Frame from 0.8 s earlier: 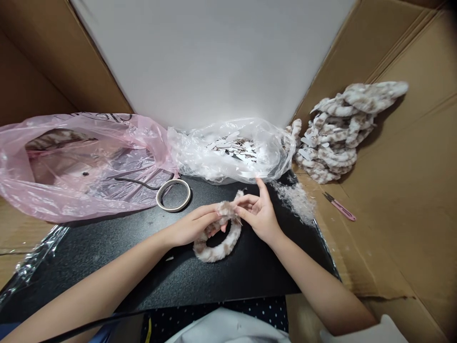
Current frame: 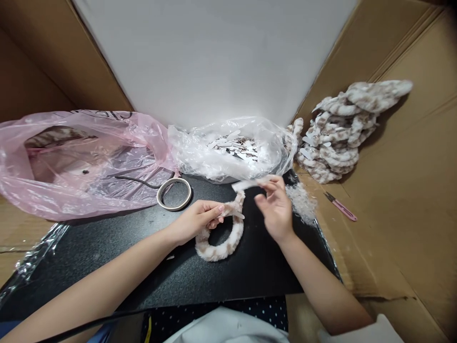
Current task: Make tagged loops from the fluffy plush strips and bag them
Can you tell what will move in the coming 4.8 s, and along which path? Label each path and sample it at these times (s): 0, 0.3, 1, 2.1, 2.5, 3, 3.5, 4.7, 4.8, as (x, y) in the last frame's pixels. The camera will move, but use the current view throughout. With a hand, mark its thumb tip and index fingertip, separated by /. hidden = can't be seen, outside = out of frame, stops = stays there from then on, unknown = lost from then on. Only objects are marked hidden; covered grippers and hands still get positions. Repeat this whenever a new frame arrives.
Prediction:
white and brown plush strip: (220, 252) (220, 252) (221, 251) (224, 241) (235, 221) (241, 217) (232, 228) (221, 243) (221, 244)
white piece of tape: (247, 184) (227, 222) (228, 215) hidden hidden hidden hidden hidden hidden
white plastic tag: (238, 214) hidden hidden hidden hidden (231, 227) (239, 194) (228, 211) (228, 213)
left hand: (229, 208)/(223, 222) (231, 208)/(232, 218) (228, 210)/(238, 209) (232, 216)/(238, 221) (230, 221)/(240, 216) (232, 215)/(241, 222) (232, 216)/(242, 219) (237, 213)/(227, 223) (236, 214)/(225, 224)
right hand: (253, 199)/(255, 191) (225, 215)/(228, 224) (229, 209)/(229, 221) (239, 204)/(230, 207) (239, 199)/(246, 207) (227, 204)/(227, 209) (236, 203)/(248, 196) (240, 215)/(237, 214) (239, 216)/(234, 218)

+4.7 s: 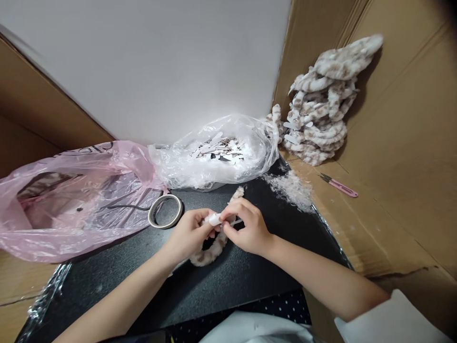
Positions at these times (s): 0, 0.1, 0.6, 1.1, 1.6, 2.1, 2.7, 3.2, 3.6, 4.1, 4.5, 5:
white and brown plush strip: (211, 253) (211, 255) (208, 258) (205, 259) (211, 244) (227, 233) (225, 229) (229, 234) (229, 235) (225, 235) (224, 236) (216, 242)
white plastic tag: (215, 219) (215, 221) (212, 230) (205, 241) (235, 228) (227, 220) (217, 212) (223, 217) (222, 217) (221, 219) (221, 218) (220, 224)
left hand: (224, 218)/(218, 231) (222, 221)/(216, 232) (218, 224)/(217, 231) (215, 230)/(211, 240) (211, 231)/(216, 233) (213, 238)/(225, 231) (213, 231)/(222, 229) (221, 234)/(223, 236) (222, 231)/(224, 236) (221, 231)/(217, 237) (223, 231)/(216, 235) (221, 230)/(213, 236)
right hand: (227, 220)/(222, 221) (226, 221)/(220, 226) (223, 224)/(218, 230) (219, 231)/(216, 237) (223, 205)/(221, 214) (219, 220)/(217, 225) (219, 216)/(214, 219) (217, 226)/(234, 213) (216, 224)/(233, 210) (218, 224)/(229, 214) (220, 222)/(228, 217) (217, 230)/(228, 220)

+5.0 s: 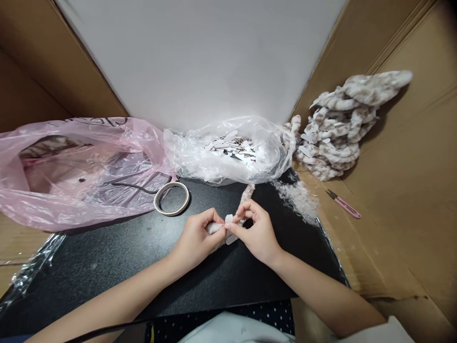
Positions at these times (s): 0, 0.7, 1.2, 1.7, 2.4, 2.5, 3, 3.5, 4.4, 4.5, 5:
white and brown plush strip: (223, 237) (217, 248) (217, 247) (216, 246) (216, 246) (215, 248) (216, 249) (217, 246) (222, 258) (222, 266) (230, 259)
white plastic tag: (229, 220) (228, 227) (226, 225) (225, 225) (222, 220) (223, 221) (221, 221) (225, 224) (230, 225) (231, 225) (217, 206)
left hand: (229, 227)/(219, 231) (227, 223)/(223, 223) (228, 225)/(221, 223) (229, 227)/(221, 222) (227, 221)/(216, 223) (227, 220)/(217, 223) (226, 223)/(216, 223) (230, 226)/(220, 223) (230, 227)/(228, 240) (231, 225)/(232, 238) (227, 214)/(233, 214)
right hand: (226, 225)/(238, 218) (234, 226)/(231, 230) (234, 232)/(230, 225) (233, 225)/(235, 216) (227, 233)/(232, 207) (225, 234)/(227, 211) (233, 212)/(231, 215) (228, 219)/(226, 220) (230, 215)/(232, 214) (237, 206)/(234, 209) (246, 205)/(245, 203)

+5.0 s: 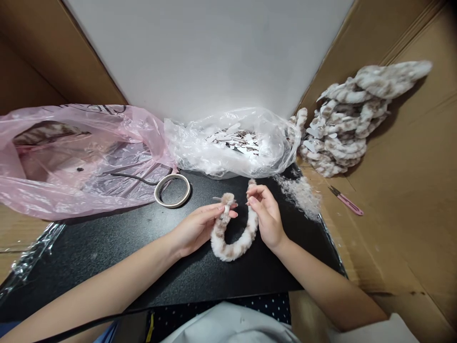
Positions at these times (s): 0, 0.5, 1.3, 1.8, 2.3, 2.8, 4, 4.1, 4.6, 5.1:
white and brown plush strip: (231, 252) (231, 251) (233, 244) (238, 246) (236, 249) stops
pink thread snips: (346, 201) (346, 201) (343, 196) (338, 186) (234, 207) (229, 210) (227, 210) stops
left hand: (229, 207)/(235, 207) (224, 207)/(213, 200) (226, 205)/(226, 193) (225, 205)/(228, 194) (228, 214)/(232, 200) (229, 219)/(233, 203) (230, 218)/(232, 205) stops
right hand: (249, 199)/(248, 197) (226, 218)/(229, 226) (339, 197)/(342, 196) (333, 184)/(331, 186) (235, 211)/(239, 206) (230, 212)/(238, 208) (228, 213)/(236, 210) (228, 213)/(236, 211) (228, 213)/(237, 212) (228, 214)/(237, 214)

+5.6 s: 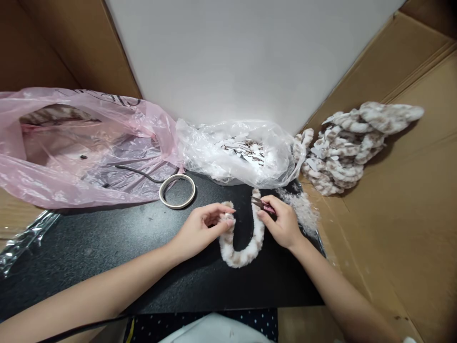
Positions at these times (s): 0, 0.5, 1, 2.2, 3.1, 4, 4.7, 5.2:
white and brown plush strip: (241, 258) (240, 251) (233, 250) (237, 256) (235, 257) (229, 265) (230, 277) (237, 252)
pink thread snips: (266, 207) (336, 211) (346, 224) stops
white plastic tag: (224, 198) (223, 190) hidden (226, 196) (231, 195) (232, 198) (241, 203) (225, 191)
left hand: (235, 221)/(235, 215) (229, 213)/(224, 200) (230, 214)/(220, 210) (227, 207)/(220, 201) (229, 209)/(223, 204) (231, 216)/(225, 204) (236, 217)/(237, 217) (219, 194)/(214, 199)
right hand: (258, 209)/(258, 207) (329, 207)/(329, 209) (259, 206)/(266, 211) (255, 208)/(260, 222) (243, 213)/(242, 219) (236, 218)/(232, 216) (241, 213)/(244, 207) (244, 214)/(244, 222)

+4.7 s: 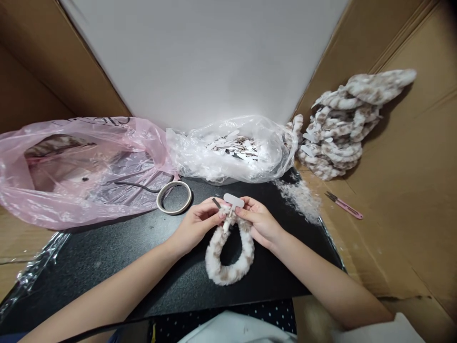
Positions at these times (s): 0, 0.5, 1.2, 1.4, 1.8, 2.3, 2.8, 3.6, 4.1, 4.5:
white and brown plush strip: (228, 273) (235, 248) (239, 241) (241, 241) (242, 246) (246, 247) (248, 247) (250, 241) (246, 241) (245, 244)
white plastic tag: (233, 200) (217, 191) (226, 199) (220, 200) (228, 204) (227, 207) (229, 215) (222, 208) (221, 221) hidden
left hand: (229, 215)/(231, 215) (209, 195)/(208, 200) (223, 212)/(226, 207) (221, 210)/(226, 207) (223, 212)/(227, 215) (224, 222)/(232, 219) (228, 219)/(228, 219) (229, 217)/(228, 218) (223, 212)/(227, 212) (231, 222)/(231, 218)
right hand: (233, 210)/(238, 204) (237, 211)/(240, 219) (228, 209)/(225, 200) (231, 209)/(230, 200) (235, 208)/(230, 195) (229, 210)/(230, 198) (228, 218)/(226, 208) (228, 211)/(231, 212) (233, 218)/(225, 223) (227, 212)/(235, 213)

